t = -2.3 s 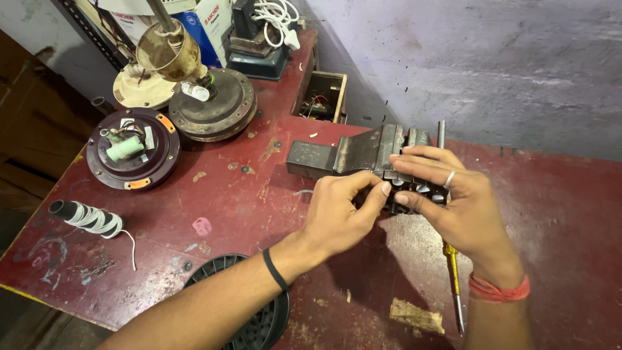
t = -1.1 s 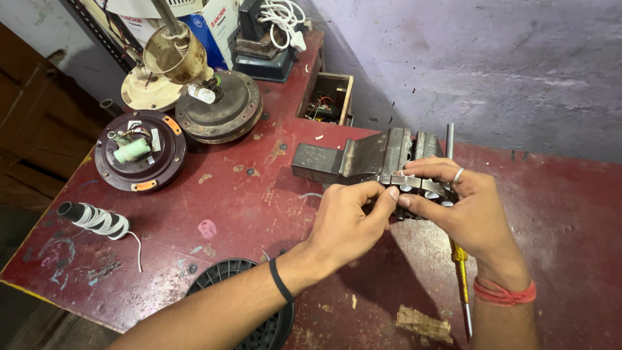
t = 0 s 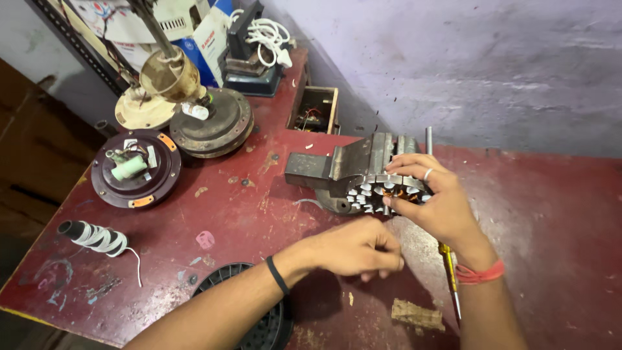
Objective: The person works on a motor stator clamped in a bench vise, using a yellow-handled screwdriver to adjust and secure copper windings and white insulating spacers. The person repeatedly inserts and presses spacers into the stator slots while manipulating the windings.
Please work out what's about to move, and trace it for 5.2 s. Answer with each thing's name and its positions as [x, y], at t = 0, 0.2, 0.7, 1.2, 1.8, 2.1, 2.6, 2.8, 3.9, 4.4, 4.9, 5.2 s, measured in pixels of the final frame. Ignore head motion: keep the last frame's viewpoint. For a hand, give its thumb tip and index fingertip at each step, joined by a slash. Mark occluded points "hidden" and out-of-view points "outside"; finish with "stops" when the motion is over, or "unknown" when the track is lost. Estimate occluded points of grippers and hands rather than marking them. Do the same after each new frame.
black spool of copper wire: [239, 309] [239, 309] [239, 309] [246, 316] [286, 291] [296, 321] [297, 331] [278, 310] [207, 292] [244, 319] [227, 298] [227, 298]
left hand: [396, 266]/[379, 277] [404, 299]/[385, 307] [363, 213]/[374, 207] outside/[267, 283] [252, 328]/[240, 248] outside/[250, 270] outside/[243, 270] outside/[227, 260] [232, 320]/[199, 253] [288, 317]/[261, 285] [400, 239]/[386, 243] [412, 257]/[390, 262]
right hand: [387, 202]/[389, 175] [389, 201]/[398, 166] [376, 325]/[374, 318] [327, 343]/[320, 323] [337, 331]/[346, 266] [328, 334]/[328, 256] outside outside outside outside/[494, 336] [427, 221]/[404, 202] [403, 224]/[390, 204]

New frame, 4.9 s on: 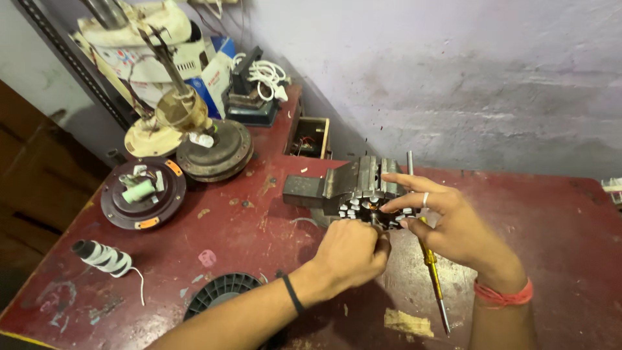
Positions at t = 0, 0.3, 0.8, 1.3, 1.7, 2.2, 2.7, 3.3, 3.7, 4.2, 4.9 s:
left hand: [385, 243]/[373, 248] [393, 255]/[375, 261] [369, 202]/[366, 209] [367, 200]/[361, 210] [366, 203]/[360, 214] [364, 205]/[359, 218] [373, 222]/[364, 233] [373, 221]/[366, 233] [385, 250]/[369, 258] [389, 252]/[374, 264] [363, 202]/[360, 223]
right hand: [406, 227]/[385, 210] [387, 230]/[375, 213] [386, 215]/[381, 206] [382, 213]/[372, 193] [379, 208]/[375, 181] [375, 213]/[370, 188] [380, 216]/[378, 191] [380, 216]/[378, 195] [386, 219]/[381, 187] [388, 221]/[379, 213] [376, 211]/[369, 182]

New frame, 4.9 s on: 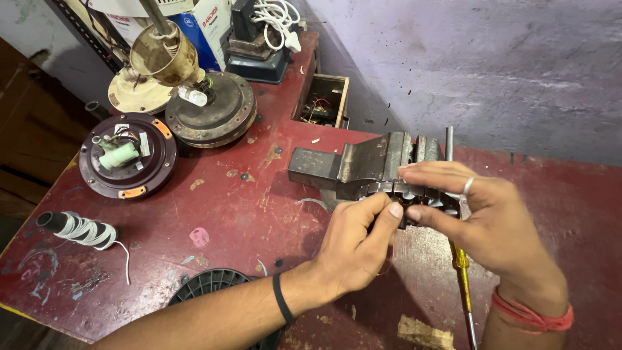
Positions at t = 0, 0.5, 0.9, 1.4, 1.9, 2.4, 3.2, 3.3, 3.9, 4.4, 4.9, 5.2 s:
yellow-handled screwdriver: [461, 272] [461, 272] [461, 272] [461, 272] [461, 272] [461, 272] [461, 272] [461, 272] [461, 272] [460, 265] outside [560, 346]
left hand: [397, 205]/[389, 230] [392, 202]/[386, 228] [393, 202]/[387, 235] [407, 206]/[384, 230] [398, 210]/[388, 231] [396, 223]/[386, 242] [421, 275]/[398, 284] [425, 288]/[402, 295] [430, 245]/[393, 269] [426, 279]/[395, 290] [409, 217]/[399, 159] [407, 218]/[405, 168]
right hand: [412, 216]/[407, 176] [420, 199]/[424, 179] [412, 212]/[415, 182] [423, 218]/[417, 184] [415, 209]/[415, 184] [405, 213]/[409, 184] [413, 210]/[420, 184] [413, 210]/[420, 185] [487, 255]/[503, 236] [474, 311]/[473, 304] [496, 262]/[504, 252] [459, 257]/[462, 240]

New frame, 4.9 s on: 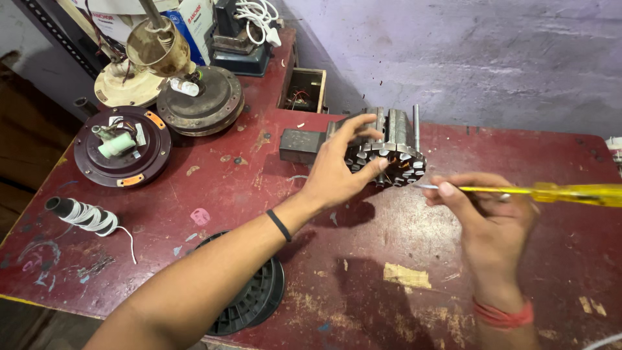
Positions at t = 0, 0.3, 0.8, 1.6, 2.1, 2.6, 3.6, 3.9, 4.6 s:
yellow-handled screwdriver: [535, 193] [493, 233] [471, 243] [491, 213] [432, 235] stops
left hand: [385, 162]/[374, 118] [383, 165]/[379, 126] [381, 163]/[371, 126] [364, 162]/[373, 137] [358, 164]/[380, 137] [376, 161]/[381, 134] [378, 164]/[396, 141] [379, 165]/[395, 140] [356, 162]/[378, 135]
right hand: [449, 187]/[454, 179] [422, 184]/[424, 173] [410, 188]/[414, 177] [476, 220]/[475, 234] [445, 227]/[454, 207] [385, 190]/[389, 181] [402, 114]/[405, 109] [411, 121]/[415, 114] [374, 155]/[371, 143]

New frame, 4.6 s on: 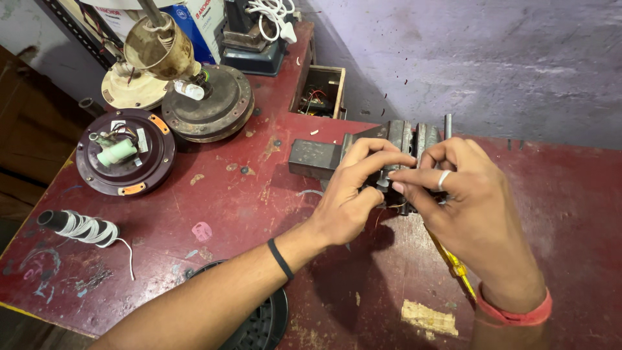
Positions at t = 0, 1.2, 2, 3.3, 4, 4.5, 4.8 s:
black spool of copper wire: [239, 309] [239, 309] [239, 309] [241, 311] [282, 286] [201, 266] [185, 259]
yellow-handled screwdriver: [459, 268] [459, 268] [457, 277] [491, 308] stops
left hand: [377, 194]/[406, 162] [402, 193]/[402, 171] [402, 203]/[404, 163] outside/[249, 298] [247, 340]/[236, 266] [85, 291]/[148, 241] [173, 281]/[132, 237]
right hand: [399, 188]/[397, 173] [372, 327]/[381, 328] [474, 331]/[474, 313] [447, 329]/[464, 306] [327, 342]/[338, 286] [476, 322]/[468, 316] outside/[528, 348]

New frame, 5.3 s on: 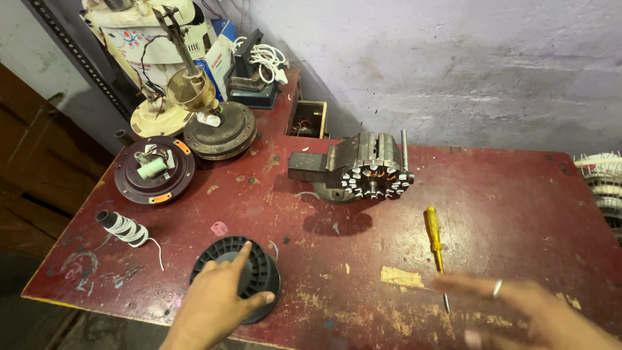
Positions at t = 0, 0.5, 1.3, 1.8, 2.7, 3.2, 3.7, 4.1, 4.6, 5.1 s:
left hand: [269, 299]/[246, 242] [366, 190]/[330, 207] [381, 216]/[375, 228] [366, 163]/[367, 187] [365, 174]/[368, 170] [367, 175]/[371, 170] [364, 170]/[365, 181] [365, 167]/[369, 170] [355, 174]/[366, 177] [358, 177]/[367, 178]
right hand: [468, 333]/[443, 279] [396, 171]/[390, 143] [374, 183]/[372, 176] [378, 172]/[383, 162] [390, 170]/[391, 159] [387, 172]/[389, 158] [376, 174]/[374, 155] [380, 171]/[377, 153] [375, 174]/[372, 154] [372, 178]/[367, 152]

